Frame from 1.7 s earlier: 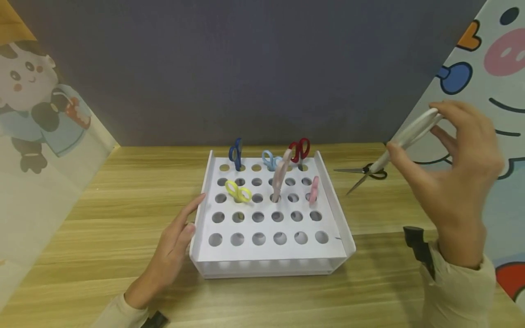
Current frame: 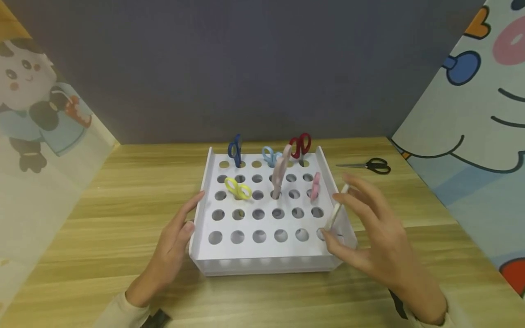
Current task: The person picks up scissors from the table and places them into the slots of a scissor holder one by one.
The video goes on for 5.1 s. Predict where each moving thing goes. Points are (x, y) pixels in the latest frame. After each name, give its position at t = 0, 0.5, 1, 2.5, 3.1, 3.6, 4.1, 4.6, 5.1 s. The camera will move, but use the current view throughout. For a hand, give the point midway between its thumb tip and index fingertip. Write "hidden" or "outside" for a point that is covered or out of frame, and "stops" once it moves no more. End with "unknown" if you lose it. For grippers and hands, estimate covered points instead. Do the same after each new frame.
black-handled scissors: (367, 165) (367, 165) (367, 165) (367, 165) (361, 162) (363, 165) (364, 167) (364, 163) (369, 153)
right hand: (335, 216) (327, 224) (349, 196) (380, 154) (382, 169) (382, 177) (385, 180) (384, 169) (389, 152)

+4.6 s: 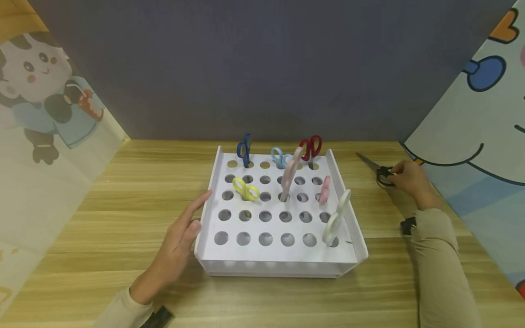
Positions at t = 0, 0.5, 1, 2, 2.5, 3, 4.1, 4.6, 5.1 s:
black-handled scissors: (379, 170) (385, 161) (388, 158) (386, 148) (386, 141) (381, 138) (398, 127) (369, 144) (316, 175)
right hand: (396, 176) (402, 158) (405, 147) (403, 134) (403, 127) (400, 123) (439, 111) unknown

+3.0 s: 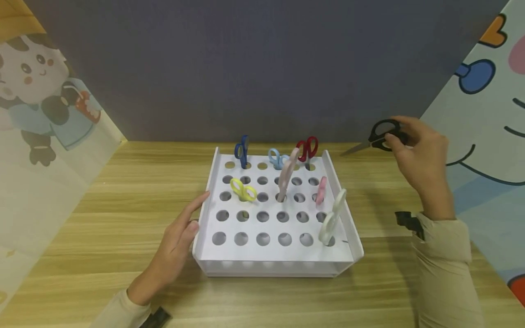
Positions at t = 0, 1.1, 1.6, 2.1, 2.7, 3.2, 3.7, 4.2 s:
black-handled scissors: (374, 140) (390, 130) (360, 147) (325, 168) (255, 213) (236, 226) (234, 233) hidden
right hand: (394, 125) (430, 114) unknown

